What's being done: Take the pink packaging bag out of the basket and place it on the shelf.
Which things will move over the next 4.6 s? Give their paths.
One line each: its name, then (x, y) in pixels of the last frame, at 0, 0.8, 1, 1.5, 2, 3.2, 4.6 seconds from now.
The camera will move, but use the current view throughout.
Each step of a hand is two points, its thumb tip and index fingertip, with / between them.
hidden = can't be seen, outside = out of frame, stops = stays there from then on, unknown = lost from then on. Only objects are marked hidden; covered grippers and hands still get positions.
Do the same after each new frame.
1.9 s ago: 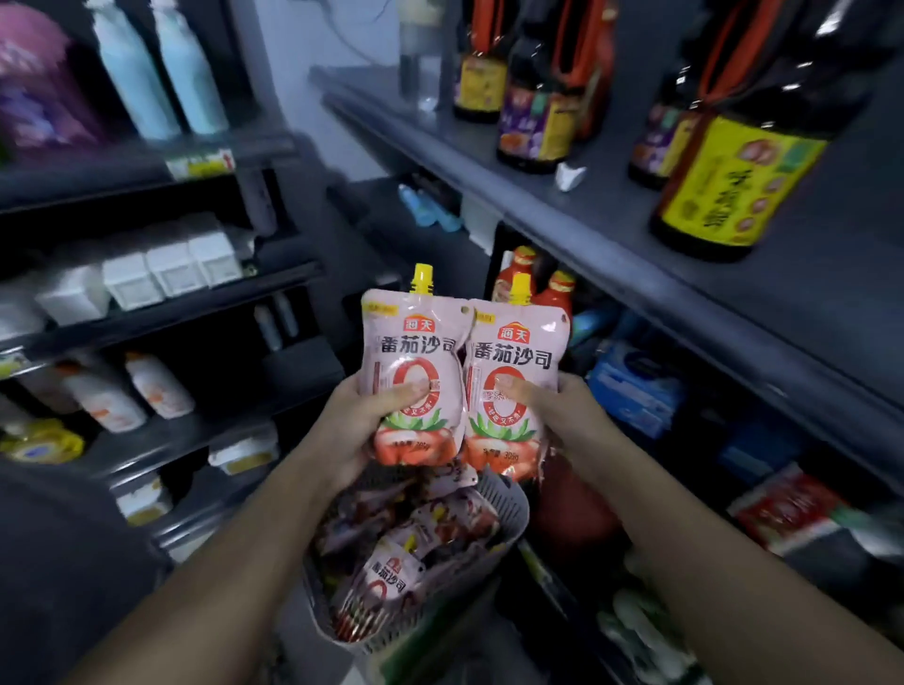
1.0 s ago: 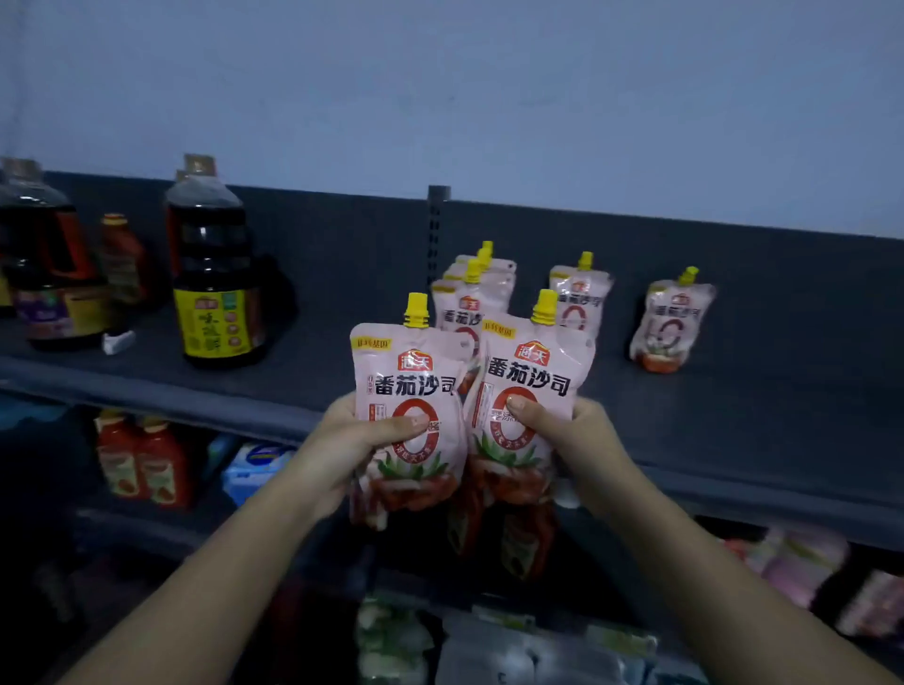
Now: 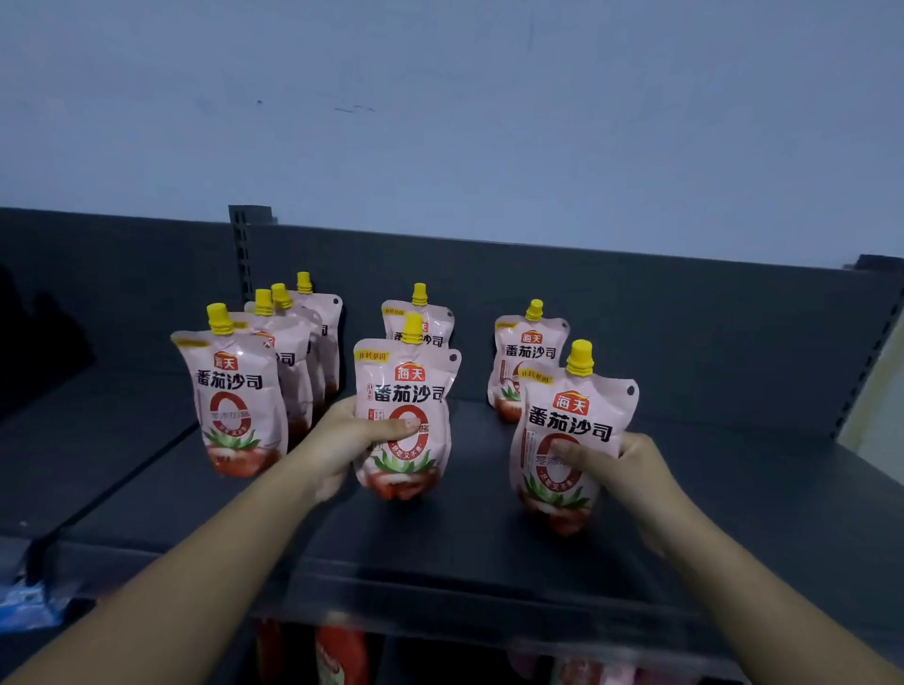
pink ketchup pouch with yellow cap: (404, 414) (404, 385) (407, 385) (414, 364) (410, 362) (415, 314) (386, 337)
pink ketchup pouch with yellow cap: (569, 442) (542, 398) (542, 399) (527, 379) stops
left hand: (417, 430)/(416, 410) (411, 408)/(415, 387) (404, 435)/(410, 403) (412, 409)/(407, 372) (409, 409)/(405, 376) (429, 407)/(410, 296) (390, 392)/(367, 292)
right hand: (552, 447)/(551, 439) (532, 404)/(528, 394) (535, 444)/(532, 412) (521, 420)/(527, 388) (521, 424)/(528, 391) (416, 402)/(448, 309) (408, 421)/(411, 351)

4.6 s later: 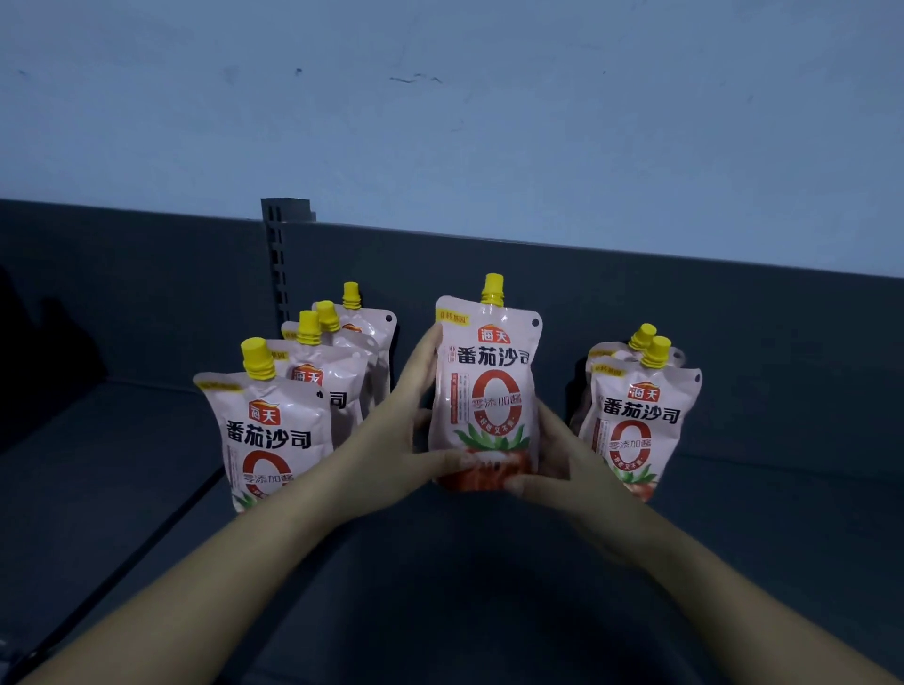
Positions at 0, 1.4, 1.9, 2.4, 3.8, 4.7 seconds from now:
left hand: (479, 458)/(449, 322) (456, 466)/(454, 430) (472, 502)/(429, 438) (194, 674)/(216, 594) outside outside
right hand: (499, 494)/(500, 396) (481, 474)/(501, 426) (479, 514)/(527, 433) (305, 653)/(276, 604) outside outside

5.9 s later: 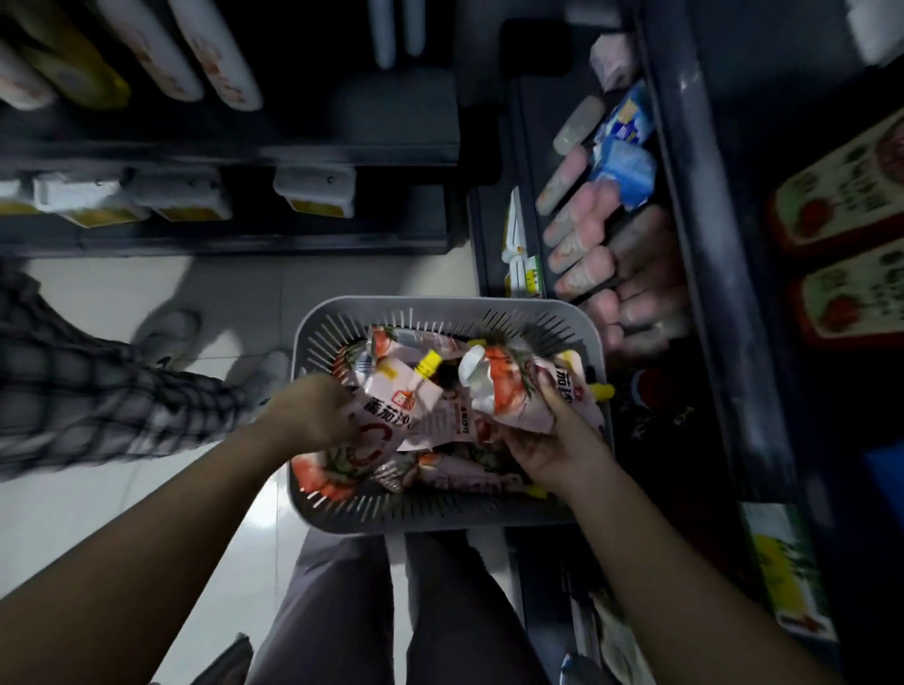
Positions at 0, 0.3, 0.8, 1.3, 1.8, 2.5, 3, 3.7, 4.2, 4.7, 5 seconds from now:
pink ketchup pouch with yellow cap: (374, 424) (408, 373) (449, 368) (460, 406) hidden hidden hidden hidden hidden hidden hidden
pink ketchup pouch with yellow cap: (530, 391) (546, 378) (615, 379) (703, 647) hidden hidden hidden hidden hidden hidden hidden
left hand: (367, 428)/(344, 424) (410, 391)/(403, 381) (464, 366)/(477, 355) (454, 491)/(515, 414) unknown
right hand: (528, 373)/(505, 385) (539, 363)/(510, 367) (606, 330)/(565, 322) (691, 515)/(683, 502) unknown

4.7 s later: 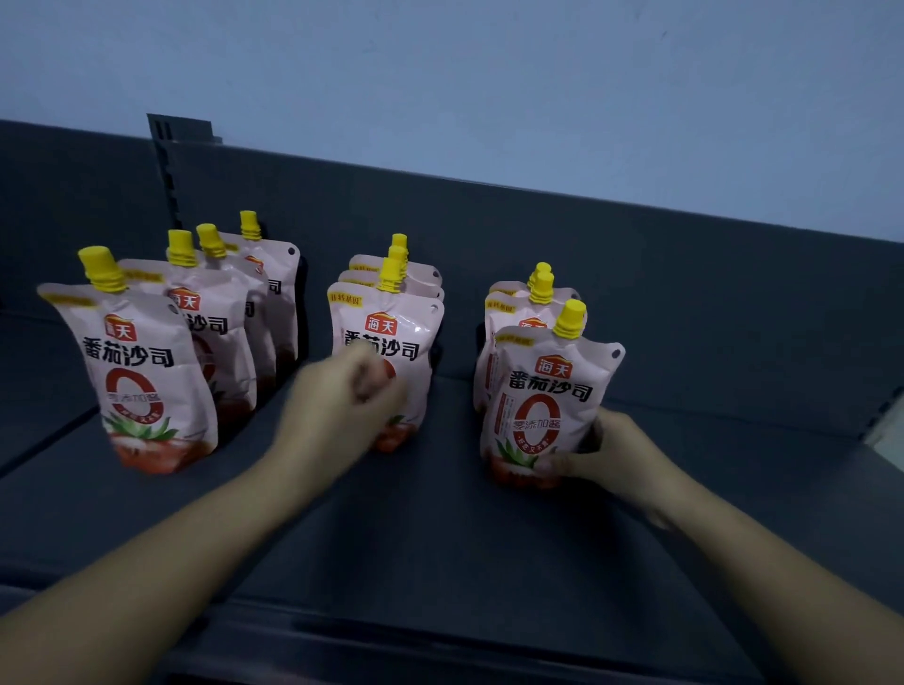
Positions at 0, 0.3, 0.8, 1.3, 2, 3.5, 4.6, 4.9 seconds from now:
left hand: (409, 378)/(378, 389) (518, 382)/(538, 363) (515, 453)/(528, 416) (516, 443)/(502, 392) (457, 514)/(454, 439) unknown
right hand: (538, 473)/(532, 425) (535, 469)/(527, 422) (532, 471)/(528, 432) (522, 447)/(524, 416) (528, 460)/(566, 455) outside outside outside

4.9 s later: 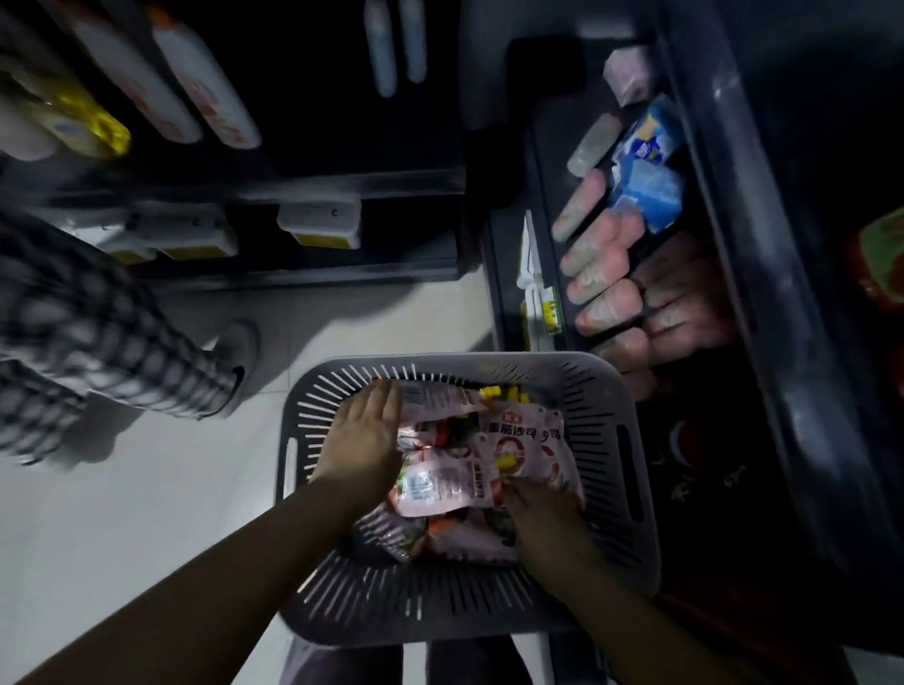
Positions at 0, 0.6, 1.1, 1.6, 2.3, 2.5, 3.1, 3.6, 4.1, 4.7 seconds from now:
pink ketchup pouch with yellow cap: (431, 401) (435, 403) (405, 419) (400, 441) (404, 453) (404, 454) (413, 471) (414, 463) (431, 476) (417, 422)
pink ketchup pouch with yellow cap: (445, 482) (445, 482) (445, 482) (458, 488) (470, 466) (485, 455) (476, 495) (492, 478) (508, 471) (565, 438)
left hand: (403, 439)/(396, 370) (405, 412)/(411, 385) (383, 422)/(389, 410) (394, 429)/(394, 432) (408, 467)/(404, 459) (408, 473)/(403, 464) (427, 498)/(423, 475) (435, 491)/(434, 483) (445, 508)/(449, 486) (431, 485)/(459, 433)
right hand: (513, 526)/(502, 481) (475, 526)/(475, 474) (465, 475)/(453, 459) (462, 493)/(450, 478) (467, 447)/(498, 436) (494, 449)/(510, 426) (476, 446)/(461, 461) (471, 451)/(474, 456) (487, 458)/(491, 448) (584, 419)/(549, 388)

